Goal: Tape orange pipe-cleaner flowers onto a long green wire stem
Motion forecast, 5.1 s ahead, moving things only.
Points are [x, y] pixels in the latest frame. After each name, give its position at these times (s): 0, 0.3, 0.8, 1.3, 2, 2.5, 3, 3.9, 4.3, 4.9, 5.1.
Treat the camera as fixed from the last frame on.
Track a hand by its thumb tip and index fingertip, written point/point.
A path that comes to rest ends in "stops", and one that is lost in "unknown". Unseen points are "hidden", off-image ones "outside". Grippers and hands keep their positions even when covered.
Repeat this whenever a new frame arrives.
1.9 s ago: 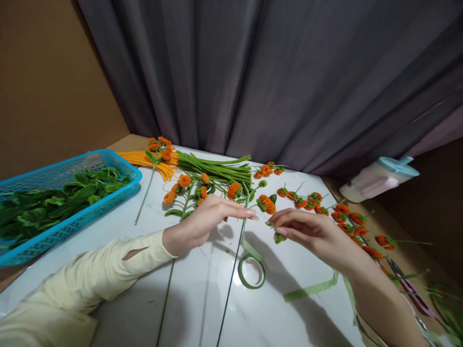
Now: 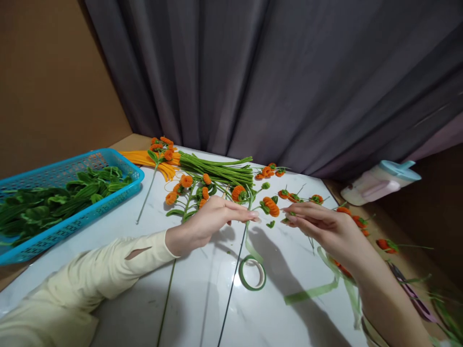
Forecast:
small green pipe-cleaner leaf: [286, 221] [286, 228] [264, 221] [259, 218] [258, 220] [261, 218] [259, 219] [261, 219] stops
left hand: [261, 215]/[260, 218] [256, 214]/[260, 218] [256, 214]/[261, 216] [259, 214]/[259, 221] [261, 215]/[263, 218] [260, 214]/[262, 218] [261, 214]/[265, 217] [264, 216]/[267, 222] [264, 216]/[266, 225] [263, 217]/[267, 221] [263, 217]/[264, 229]
right hand: [287, 216]/[283, 218] [292, 228]/[283, 226] [272, 230]/[269, 221] [269, 226]/[257, 222] [263, 226]/[258, 222] [266, 224]/[259, 219] [259, 222]/[253, 220] [266, 223]/[260, 219] [262, 221]/[260, 218] [252, 227]/[253, 217] [251, 227]/[253, 229]

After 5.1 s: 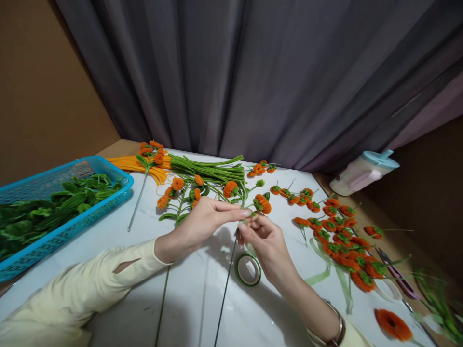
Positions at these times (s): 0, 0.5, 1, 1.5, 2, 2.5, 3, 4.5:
left hand: [251, 213]/[252, 225] [250, 212]/[247, 227] [250, 212]/[253, 221] [251, 212]/[247, 224] [250, 212]/[231, 226] [250, 212]/[228, 226] [247, 212]/[233, 230] [251, 212]/[257, 223]
right hand: [239, 224]/[242, 226] [242, 220]/[247, 229] [253, 218]/[251, 231] [253, 217]/[251, 231] [241, 224]/[244, 235] [244, 223]/[244, 237] [242, 222]/[246, 239] [247, 222]/[247, 240]

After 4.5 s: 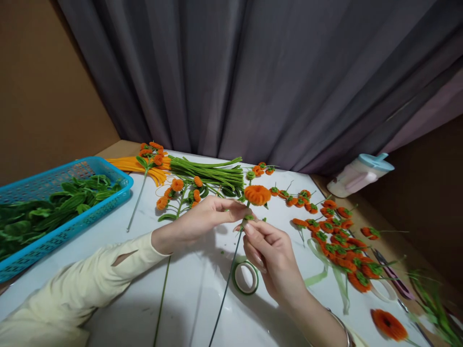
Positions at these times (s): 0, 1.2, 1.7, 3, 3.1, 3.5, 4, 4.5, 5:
left hand: [250, 212]/[255, 223] [249, 213]/[241, 232] [250, 215]/[239, 233] [256, 211]/[253, 224] [255, 211]/[253, 223] [250, 207]/[255, 216] [250, 208]/[258, 214] [251, 207]/[256, 217] [251, 208]/[257, 212]
right hand: [245, 223]/[245, 240] [253, 216]/[235, 229] [246, 216]/[243, 241] [244, 219]/[237, 230] [245, 219]/[239, 230] [247, 217]/[238, 219] [250, 220]/[256, 229] [253, 221]/[263, 209] [253, 221]/[254, 218]

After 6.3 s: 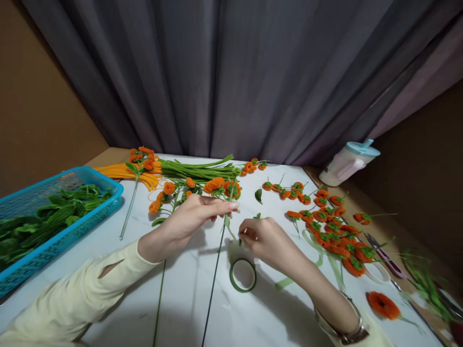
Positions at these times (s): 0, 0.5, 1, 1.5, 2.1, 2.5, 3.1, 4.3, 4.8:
green wire stem with orange flowers: [224, 229] [221, 233] [226, 233] [223, 233] [228, 235] [237, 240] [231, 234] [220, 232] [220, 231]
small green pipe-cleaner leaf: [240, 240] [235, 239] [227, 237] [227, 237] [227, 237] [227, 237] [227, 237] hidden [236, 237]
left hand: [238, 206]/[237, 216] [232, 204]/[229, 215] [235, 211]/[229, 220] [235, 209]/[225, 222] [238, 215]/[228, 226] [248, 219]/[237, 238] [246, 208]/[239, 233] [237, 210]/[221, 229] [237, 208]/[213, 225]
right hand: [247, 235]/[238, 239] [231, 221]/[229, 221] [230, 223]/[231, 236] [226, 223]/[233, 236] [227, 225]/[231, 239] [232, 235]/[241, 255] [232, 219]/[231, 233] [231, 217]/[230, 230] [243, 241]/[234, 243]

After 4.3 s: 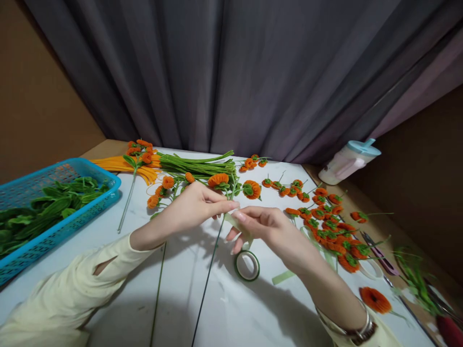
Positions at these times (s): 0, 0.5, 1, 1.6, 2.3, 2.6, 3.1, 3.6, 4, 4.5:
small green pipe-cleaner leaf: hidden [235, 232] [245, 221] [235, 209] [237, 211] [237, 208] [234, 210] stops
left hand: [239, 206]/[222, 224] [238, 204]/[214, 220] [236, 203]/[227, 220] [236, 203]/[240, 210] [236, 203]/[237, 213] [237, 201]/[237, 212] [236, 203]/[243, 206] [237, 206]/[244, 204] [236, 205]/[239, 212] [235, 206]/[235, 217]
right hand: [233, 213]/[230, 225] [242, 236]/[233, 239] [246, 215]/[245, 214] [241, 214]/[238, 205] [242, 212]/[235, 208] [246, 214]/[236, 208] [240, 214]/[230, 213] [240, 214]/[229, 213] [238, 214]/[235, 210] [230, 221]/[235, 229]

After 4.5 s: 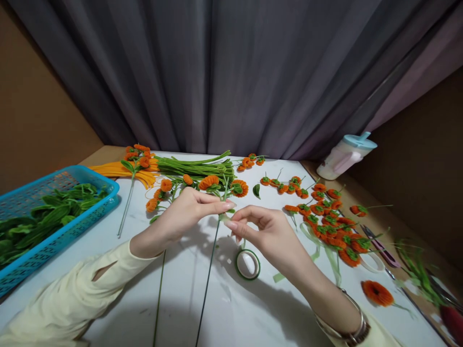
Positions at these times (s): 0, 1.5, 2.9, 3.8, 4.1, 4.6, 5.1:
green wire stem with orange flowers: [218, 226] [219, 226] [221, 227] [222, 230] [225, 231] [228, 232] [232, 231]
small green pipe-cleaner leaf: [230, 211] [230, 213] [230, 214] [231, 217] [233, 218] [237, 219] [242, 217]
left hand: [231, 206]/[232, 217] [236, 207]/[224, 222] [237, 208]/[231, 222] [236, 211]/[226, 229] [238, 212]/[231, 232] [240, 214]/[233, 229] [247, 206]/[252, 227]
right hand: [226, 220]/[231, 228] [233, 215]/[231, 211] [228, 220]/[228, 230] [226, 224]/[223, 232] [228, 227]/[227, 235] [230, 231]/[233, 239] [232, 229]/[237, 237]

